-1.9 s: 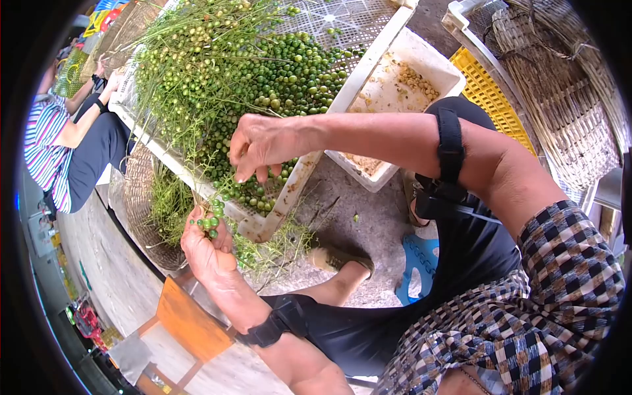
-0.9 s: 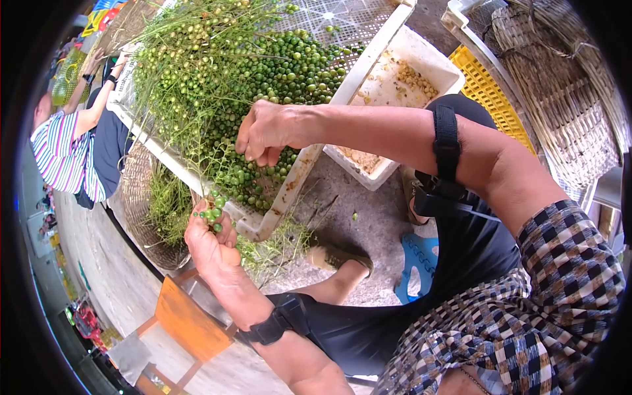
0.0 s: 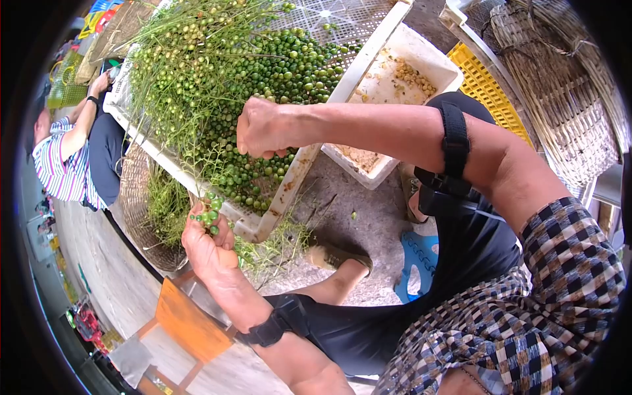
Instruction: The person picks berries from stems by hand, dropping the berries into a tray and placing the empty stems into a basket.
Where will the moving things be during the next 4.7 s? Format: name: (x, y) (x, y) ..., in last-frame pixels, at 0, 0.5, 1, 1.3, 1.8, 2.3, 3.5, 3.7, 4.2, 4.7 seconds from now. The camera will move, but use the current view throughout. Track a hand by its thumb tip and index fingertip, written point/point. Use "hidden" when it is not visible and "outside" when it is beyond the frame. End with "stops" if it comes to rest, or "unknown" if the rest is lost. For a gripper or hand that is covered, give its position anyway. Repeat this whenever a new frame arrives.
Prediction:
branching green berry stem: (210, 178) (213, 176) (215, 174) (215, 176) (215, 180) (214, 182) (215, 184) (203, 203) (187, 198) (216, 174)
left hand: (197, 209)/(203, 201) (201, 208)/(206, 201) (205, 209)/(210, 197) (200, 210)/(206, 204) (208, 209)/(210, 199) (202, 207)/(206, 202) (207, 215)/(205, 208) (197, 219)/(199, 211) (199, 216)/(194, 210) (229, 196)/(219, 193)
right hand: (254, 154)/(252, 148) (227, 151)/(232, 156) (240, 174)/(246, 164) (235, 145)/(241, 151) (235, 199)/(237, 196) (242, 162)/(239, 165) (238, 79)/(236, 82) (258, 35)/(264, 44) (212, 169)/(203, 166) (218, 133)/(221, 154)

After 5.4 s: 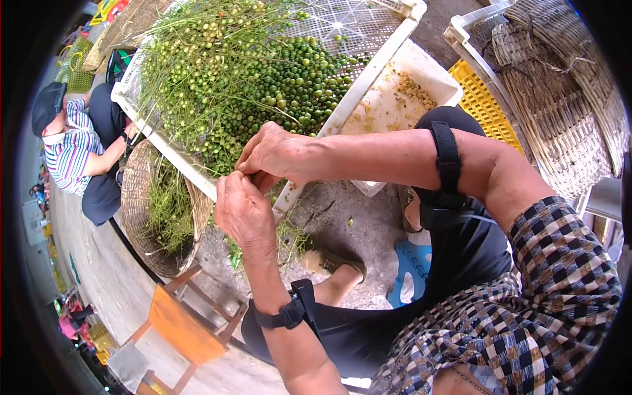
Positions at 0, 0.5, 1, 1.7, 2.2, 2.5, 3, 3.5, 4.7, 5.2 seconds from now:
branching green berry stem: (231, 164) (227, 220) (236, 181) (222, 173) (220, 173) (220, 176) (216, 175) (222, 171) stops
left hand: (245, 179)/(246, 183) (199, 236)/(198, 233) (241, 207)/(235, 207) (213, 190)/(219, 190) (219, 189)/(222, 192) (215, 192)/(218, 194) (217, 192)/(219, 194) (224, 191)/(226, 192) (210, 199)/(213, 200) (210, 201)/(212, 201)
right hand: (244, 170)/(244, 174) (268, 132)/(268, 135) (267, 159)/(271, 163) (244, 174)/(241, 175) (238, 175)/(236, 174) (241, 190)/(244, 186) (244, 175)/(247, 178) (238, 177)/(247, 176) (247, 181)/(257, 181) (242, 174)/(250, 178)

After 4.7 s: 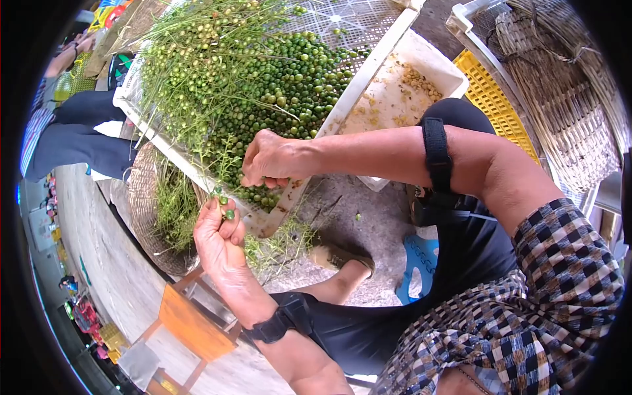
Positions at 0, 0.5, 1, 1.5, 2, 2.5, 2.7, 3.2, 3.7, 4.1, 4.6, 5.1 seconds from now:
left hand: (212, 201)/(215, 202) (212, 203)/(214, 202) (211, 202)/(212, 202) (218, 197)/(220, 197) (216, 201)/(216, 200) (213, 199)/(218, 199) (214, 197)/(219, 197) (215, 198)/(219, 199) (217, 199)/(219, 200) (220, 194)/(222, 196) (227, 189)/(230, 191) (233, 188)/(233, 188)
right hand: (248, 182)/(258, 181) (244, 174)/(252, 178) (247, 189)/(248, 189) (252, 164)/(245, 164) (258, 203)/(256, 200) (249, 203)/(252, 200) (242, 190)/(249, 193) (239, 165)/(238, 161) (236, 159)/(244, 164) (256, 143)/(252, 144) (249, 179)/(244, 176) (250, 172)/(245, 171)

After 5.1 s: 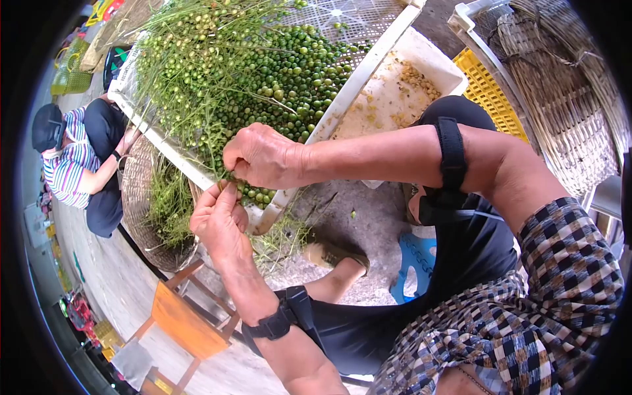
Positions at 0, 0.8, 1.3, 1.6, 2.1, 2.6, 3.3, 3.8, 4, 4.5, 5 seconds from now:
branching green berry stem: (218, 164) (218, 169) (195, 173) (172, 193) (212, 234) hidden hidden hidden hidden hidden hidden
berry stem with long stalk: (248, 94) (248, 94) (248, 94) (248, 94) (229, 96) (224, 167) (229, 162) (226, 163) (232, 162) (226, 166) (221, 168)
left hand: (227, 183)/(227, 183) (216, 186)/(218, 187) (206, 194)/(207, 196) (180, 212)/(189, 207) (198, 244)/(202, 249) (228, 180)/(236, 182) (227, 182)/(234, 184) (230, 183)/(237, 187) (233, 182)/(241, 187) (230, 179)/(230, 183) (228, 182)/(226, 191)
right hand: (245, 166)/(240, 166) (239, 197)/(247, 196) (237, 177)/(238, 181) (262, 114)/(262, 110) (263, 98)/(267, 101) (258, 193)/(263, 187) (236, 160)/(239, 160) (238, 165)/(241, 165) (234, 174)/(244, 174) (234, 166)/(242, 170) (243, 158)/(246, 162)

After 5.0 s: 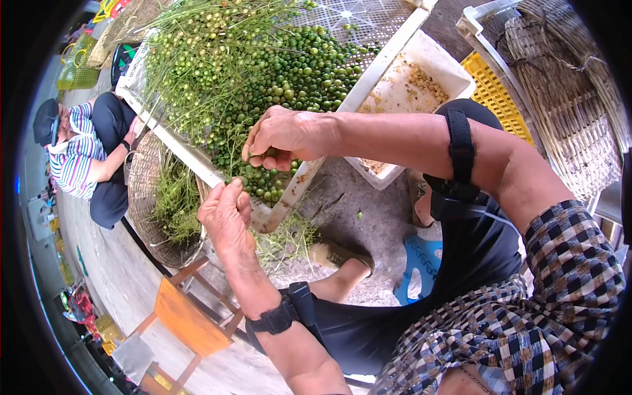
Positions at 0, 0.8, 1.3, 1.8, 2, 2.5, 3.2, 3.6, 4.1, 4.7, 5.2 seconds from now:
berry stem with long stalk: (233, 164) (233, 165) (238, 164) (238, 168) (240, 169) (246, 169) (235, 162) (238, 168) (239, 169) (241, 165) (237, 172)
left hand: (237, 179)/(235, 188) (233, 178)/(233, 186) (241, 178)/(241, 186) (240, 177)/(241, 186) (243, 176)/(246, 185) (255, 176)/(261, 188) (237, 185)/(239, 175) (242, 176)/(246, 176) (238, 179)/(241, 181) (240, 187)/(245, 182) (238, 179)/(239, 181)
right hand: (252, 156)/(256, 160) (248, 173)/(250, 178) (267, 167)/(268, 165) (259, 171)/(258, 166) (255, 175)/(258, 174) (260, 170)/(252, 173) (268, 158)/(257, 148) (261, 172)/(259, 173) (265, 173)/(270, 165) (258, 160)/(256, 146) (252, 161)/(249, 158)

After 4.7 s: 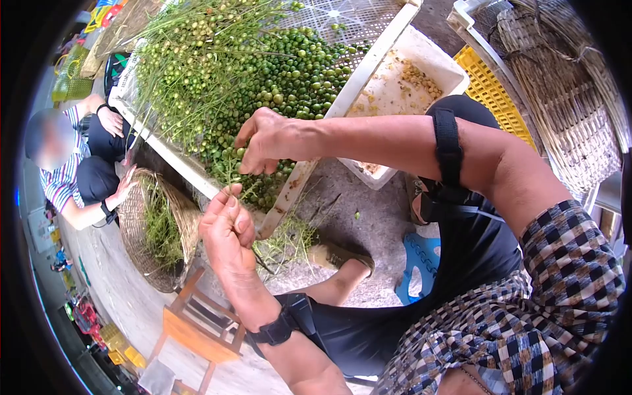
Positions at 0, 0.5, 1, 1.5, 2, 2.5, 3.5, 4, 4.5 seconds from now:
berry stem with long stalk: (229, 178) (225, 185) (224, 190) (220, 195) stops
left hand: (232, 196)/(237, 191) (230, 189)/(231, 190) (225, 193)/(225, 193) (216, 197)/(219, 196) (217, 198)/(221, 199) (220, 201)/(224, 200) stops
right hand: (250, 168)/(247, 153) (243, 170)/(240, 166) (249, 145)/(242, 146) (238, 185)/(246, 186) (240, 167)/(241, 166) (238, 144)/(236, 148) (237, 169)/(236, 168) (242, 184)/(240, 182) (241, 188)/(245, 187)

